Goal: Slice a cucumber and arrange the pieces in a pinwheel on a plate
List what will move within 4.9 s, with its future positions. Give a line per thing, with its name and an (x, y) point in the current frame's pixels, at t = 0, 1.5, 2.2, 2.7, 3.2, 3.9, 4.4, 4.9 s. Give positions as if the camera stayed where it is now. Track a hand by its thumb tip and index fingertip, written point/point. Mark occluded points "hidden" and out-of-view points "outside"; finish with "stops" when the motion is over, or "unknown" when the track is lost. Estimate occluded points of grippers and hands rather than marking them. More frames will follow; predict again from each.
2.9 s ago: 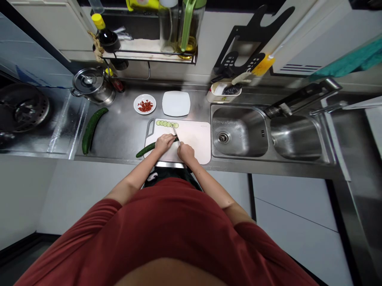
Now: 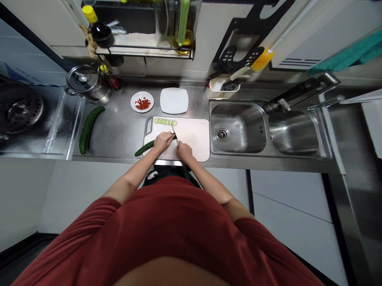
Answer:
kitchen knife with black handle: (177, 139) (178, 141) (177, 141) (178, 141) (187, 141) (185, 143) (190, 141) (189, 138)
thin cucumber slice: hidden hidden hidden hidden hidden (161, 126) (124, 108) (124, 109)
left hand: (173, 137)/(175, 137) (173, 137)/(175, 136) (173, 137)/(174, 136) (172, 137)/(174, 136) (167, 132)/(169, 129) (159, 127)/(160, 126) (123, 106)/(121, 107) (166, 134)/(167, 132)
right hand: (180, 147)/(179, 145) (181, 149)/(180, 148) (181, 150)/(180, 148) (181, 149)/(180, 147) (193, 148)/(190, 141) (194, 149)/(190, 138) (196, 149)/(196, 139) (191, 144)/(190, 145)

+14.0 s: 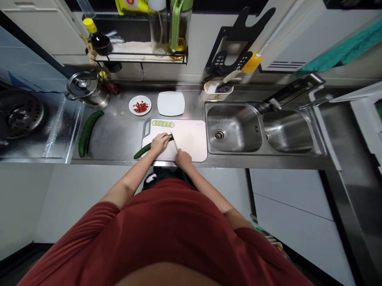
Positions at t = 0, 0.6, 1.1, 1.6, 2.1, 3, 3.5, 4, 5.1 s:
kitchen knife with black handle: (176, 146) (182, 147) (188, 143) (191, 145) (194, 146) (191, 146) (199, 136) (180, 139) (175, 141)
thin cucumber slice: hidden hidden (177, 137) (177, 140) (175, 127) stops
left hand: (168, 139)/(171, 137) (169, 139)/(170, 136) (164, 132)/(166, 129) (177, 139)/(179, 139) (174, 127)/(174, 127) (171, 123)/(171, 122) (162, 132)/(162, 132) (169, 139)/(171, 137) (170, 139)/(172, 137)
right hand: (179, 155)/(179, 154) (187, 155)/(185, 152) (194, 150)/(192, 140) (198, 150)/(193, 140) (202, 152)/(200, 143) (200, 153)/(198, 144) (198, 144)/(196, 145) (182, 146)/(182, 145) (178, 150)/(178, 149)

